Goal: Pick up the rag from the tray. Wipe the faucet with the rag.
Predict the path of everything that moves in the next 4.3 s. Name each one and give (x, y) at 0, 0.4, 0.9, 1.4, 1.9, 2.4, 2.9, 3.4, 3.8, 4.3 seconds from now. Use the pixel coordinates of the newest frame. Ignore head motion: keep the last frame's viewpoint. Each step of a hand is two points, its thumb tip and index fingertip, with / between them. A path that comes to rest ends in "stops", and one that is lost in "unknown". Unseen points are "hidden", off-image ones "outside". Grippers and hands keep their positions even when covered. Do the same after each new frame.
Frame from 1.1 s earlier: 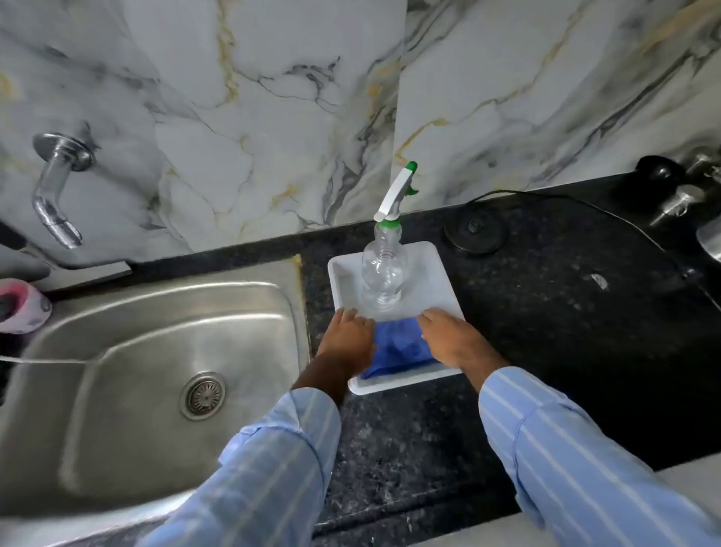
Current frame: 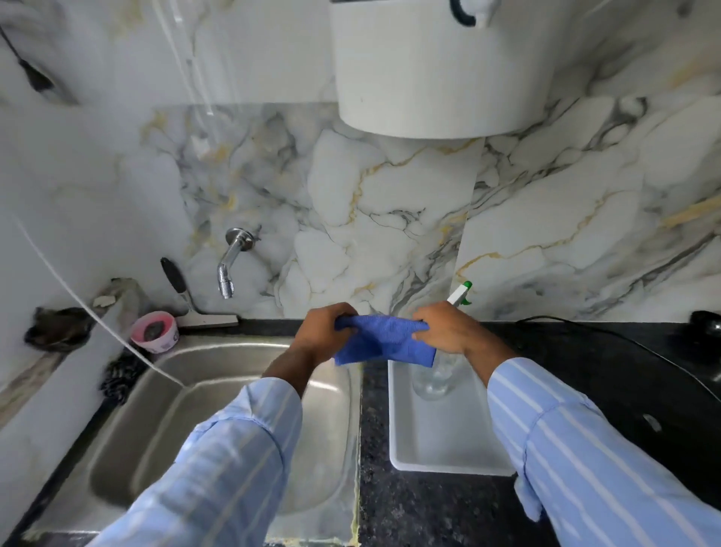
blue rag: (385, 339) (284, 289) (222, 236) (255, 244) (245, 238) (244, 238) (248, 249) (254, 250) (247, 246) (235, 270)
left hand: (342, 328)/(350, 320) (247, 279)/(242, 269) (188, 227)/(175, 226) (250, 237)/(232, 244) (244, 235)/(244, 246) (247, 257)/(244, 258) (248, 246)/(245, 256) (251, 251)/(243, 254) (245, 245)/(246, 252) (234, 273)/(220, 267)
right hand: (415, 330)/(422, 332) (316, 275)/(323, 278) (256, 225)/(262, 224) (256, 203)/(263, 196) (245, 159)/(234, 125) stops

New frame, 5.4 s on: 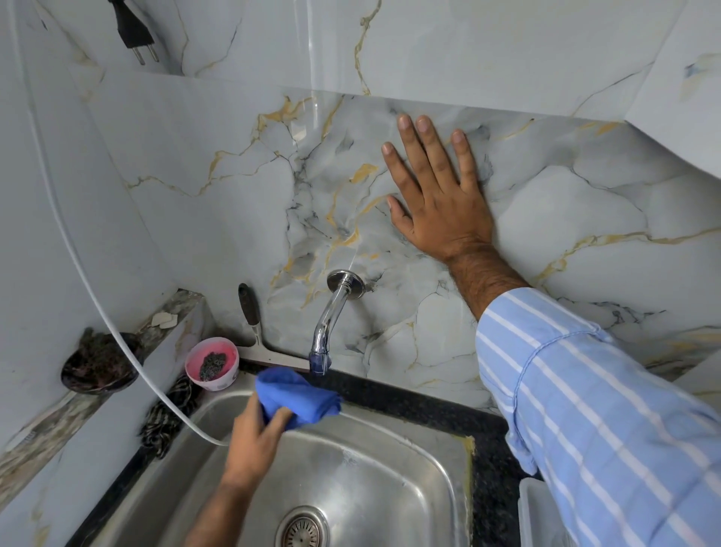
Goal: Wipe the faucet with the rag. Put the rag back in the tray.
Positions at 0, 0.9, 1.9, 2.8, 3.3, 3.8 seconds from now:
blue rag: (295, 398) (352, 317) (329, 345) (359, 400) (434, 443) outside
left hand: (294, 395)/(287, 388) (353, 307)/(352, 318) (340, 354)/(316, 347) (374, 414)/(325, 354) (385, 457)/(363, 439) outside
right hand: (398, 189)/(399, 137) (398, 189)/(399, 135) (397, 188)/(399, 137) (373, 399)/(374, 383) (472, 414)/(483, 414) outside

